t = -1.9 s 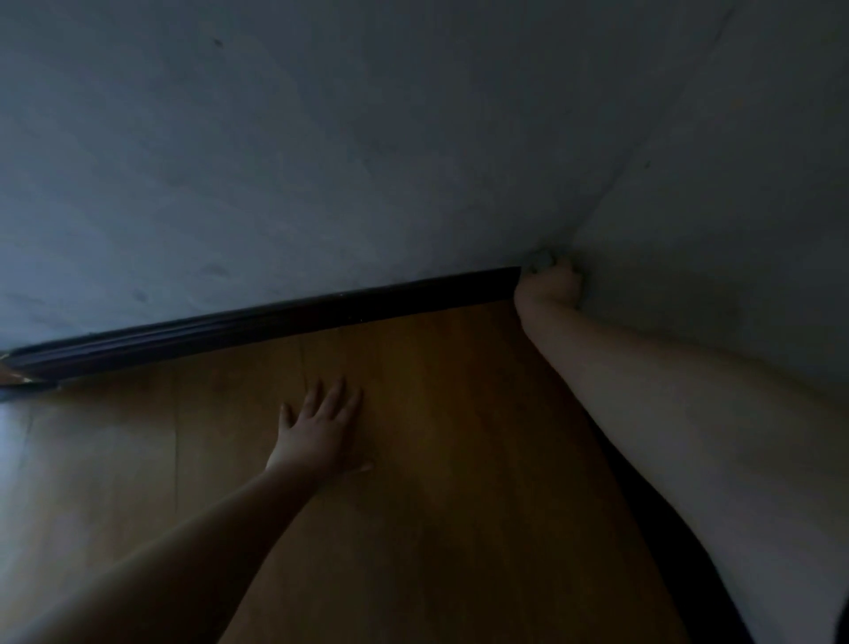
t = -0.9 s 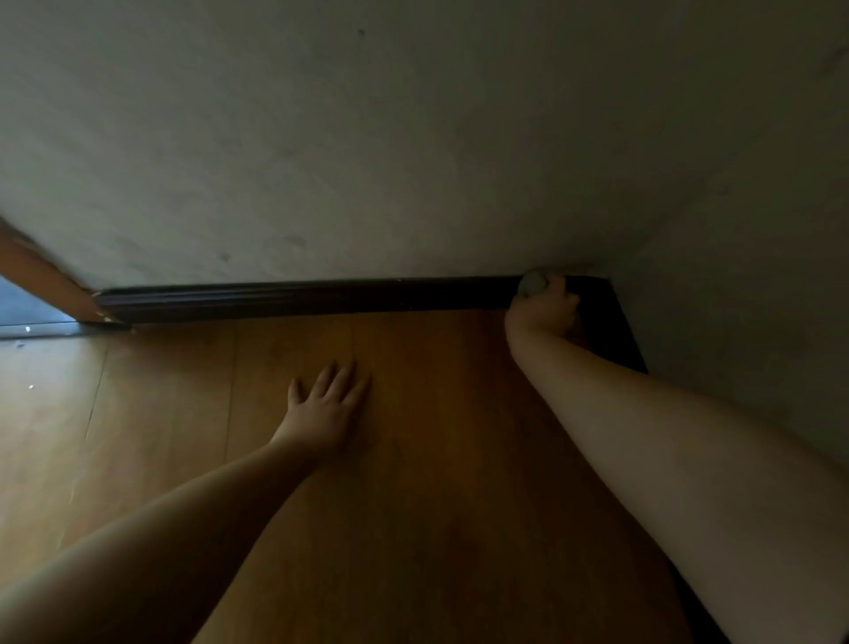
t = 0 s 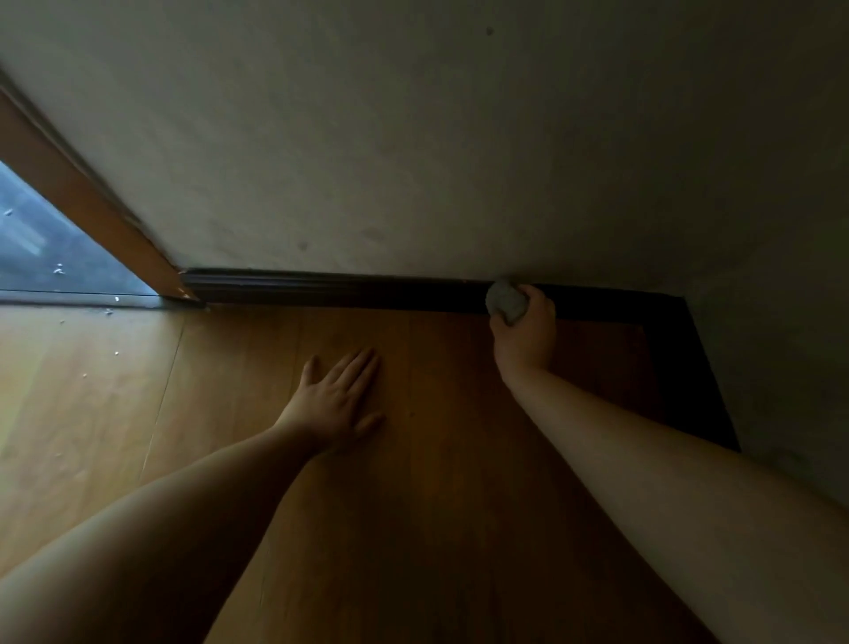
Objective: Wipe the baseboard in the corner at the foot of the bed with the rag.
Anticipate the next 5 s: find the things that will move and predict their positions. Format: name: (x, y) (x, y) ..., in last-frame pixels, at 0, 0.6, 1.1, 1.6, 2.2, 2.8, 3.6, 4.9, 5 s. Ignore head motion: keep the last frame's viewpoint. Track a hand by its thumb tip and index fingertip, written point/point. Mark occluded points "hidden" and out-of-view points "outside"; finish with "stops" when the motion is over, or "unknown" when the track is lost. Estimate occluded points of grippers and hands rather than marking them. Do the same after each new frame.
gray rag: (505, 300) (399, 293) (451, 295) (447, 288) (394, 300) (419, 290) (365, 284) (217, 308) (245, 313)
left hand: (381, 409)/(374, 354) (311, 423)/(297, 368) (333, 460)/(306, 394) (329, 485)/(315, 389) (329, 484)/(317, 389) (310, 474)/(291, 387) (262, 479)/(226, 392) (230, 480)/(182, 398) (229, 481)/(182, 398)
right hand: (494, 312)/(515, 289) (387, 305)/(405, 281) (438, 307)/(458, 285) (432, 300)/(456, 283) (383, 314)/(403, 288) (401, 300)/(425, 282) (349, 293)/(374, 270) (209, 323)/(227, 295) (235, 326)/(254, 298)

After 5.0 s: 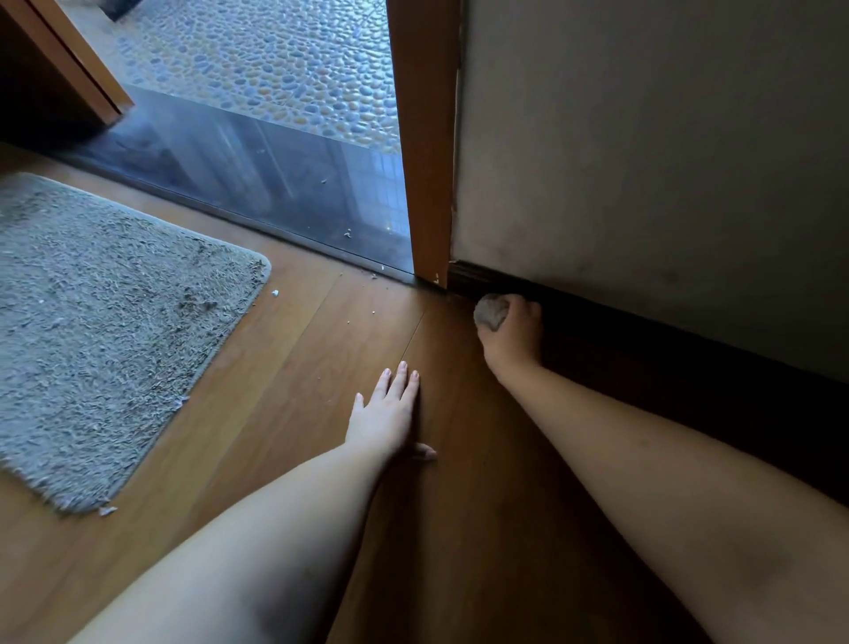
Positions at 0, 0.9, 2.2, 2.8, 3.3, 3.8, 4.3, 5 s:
gray rag: (491, 312) (810, 388) outside outside outside outside outside outside
left hand: (432, 456)/(411, 368) (626, 497)/(647, 420) (732, 577)/(784, 476) (743, 580)/(791, 482) (749, 572)/(784, 503) (742, 561)/(781, 506) (748, 543)/(776, 504) (743, 546)/(777, 503)
right hand: (480, 321)/(501, 301) (787, 402)/(811, 371) outside outside outside outside outside outside

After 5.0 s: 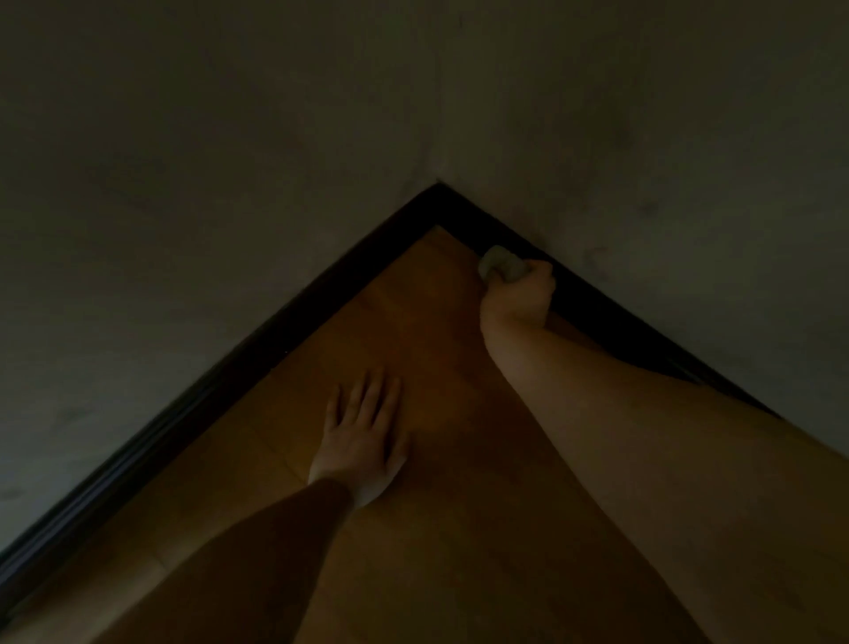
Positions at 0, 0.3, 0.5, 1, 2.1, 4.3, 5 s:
gray rag: (501, 264) (578, 323) (629, 355) (691, 419) (761, 465) (737, 447) (518, 289)
left hand: (411, 429)/(394, 376) (418, 440)/(403, 379) (420, 437)/(406, 379) (545, 542)/(497, 423) (544, 540)/(495, 418) (472, 512)/(498, 404) (446, 512)/(445, 386)
right hand: (501, 270)/(521, 263) (573, 328)/(591, 321) (626, 359)/(645, 355) (678, 418)/(704, 418) (747, 469)/(778, 469) (715, 457)/(766, 436) (505, 297)/(531, 283)

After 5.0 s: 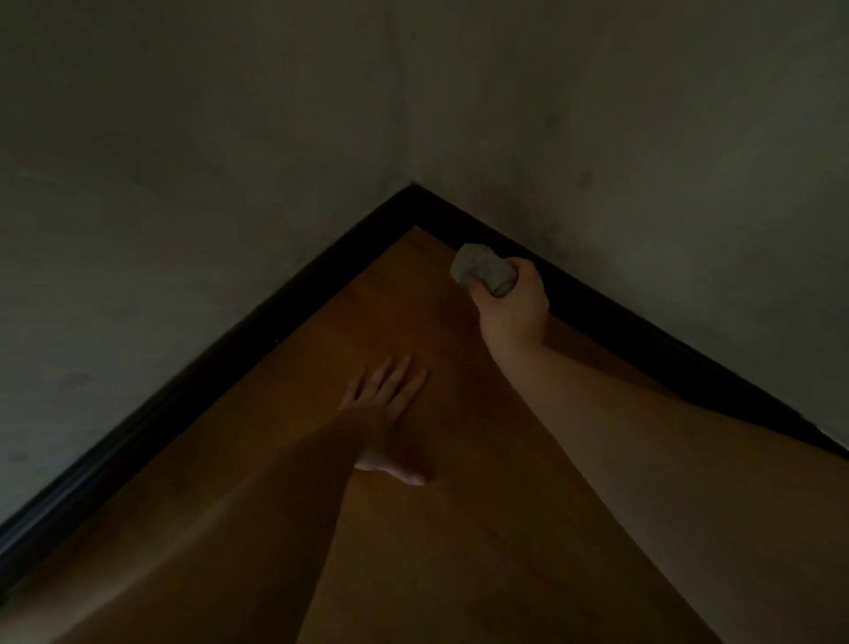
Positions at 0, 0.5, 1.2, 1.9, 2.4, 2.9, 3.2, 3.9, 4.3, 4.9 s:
gray rag: (483, 268) (408, 203) (483, 252) (459, 242) (535, 280) (576, 325) (593, 323) (735, 410) (822, 465) outside
left hand: (426, 483)/(424, 367) (425, 482)/(425, 366) (427, 481)/(424, 366) (424, 482)/(422, 366) (423, 482)/(423, 364) (533, 529)/(538, 428) (559, 556)/(554, 440) (559, 550)/(558, 442) outside/(660, 541) outside/(663, 539)
right hand: (471, 275)/(495, 263) (404, 211)/(424, 206) (478, 258)/(495, 256) (457, 240)/(476, 226) (537, 280)/(550, 266) (578, 328)/(588, 309) (595, 324)/(607, 310) (741, 412)/(755, 400) (827, 467)/(846, 454) outside

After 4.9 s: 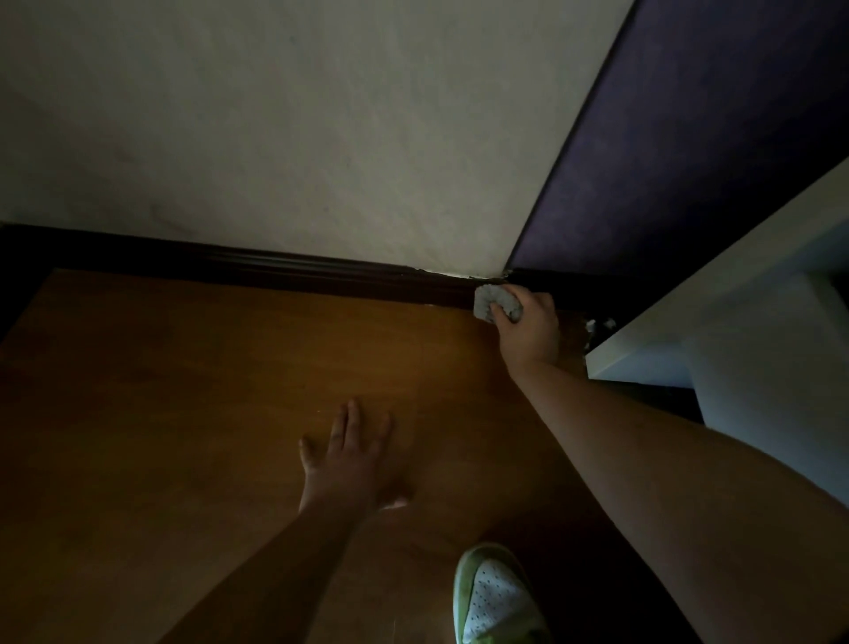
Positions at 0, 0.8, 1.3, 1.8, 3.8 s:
gray rag: (496, 303) (427, 308) (269, 310) (156, 265) (146, 257)
left hand: (409, 494)/(388, 407) (320, 464)/(297, 389) (211, 442)/(166, 395) (111, 437)/(87, 402) (109, 437)/(85, 402)
right hand: (496, 303)/(504, 287) (421, 312)/(429, 290) (262, 321)/(265, 294) (147, 269)/(159, 242) (133, 266)/(161, 252)

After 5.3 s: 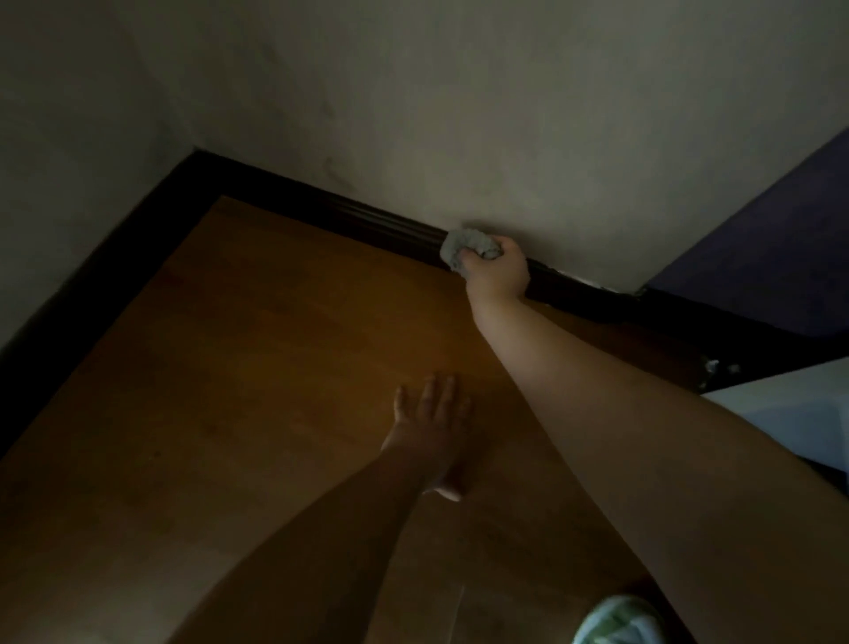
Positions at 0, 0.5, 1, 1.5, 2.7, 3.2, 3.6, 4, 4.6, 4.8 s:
gray rag: (468, 247) (566, 271) (647, 310) (655, 339) (672, 326) (665, 343) (671, 332) (641, 326) (685, 322) (644, 316)
left hand: (455, 498)/(471, 394) (453, 497)/(465, 393) (514, 498)/(537, 403) (540, 503)/(561, 396) stops
right hand: (465, 246)/(478, 241) (569, 269)/(581, 267) (651, 312)/(662, 307) (653, 340)/(676, 335) (661, 330)/(690, 327) (656, 350)/(677, 336) (662, 342)/(673, 339) (637, 331)/(644, 321) (674, 330)/(699, 325) (632, 327)/(661, 307)

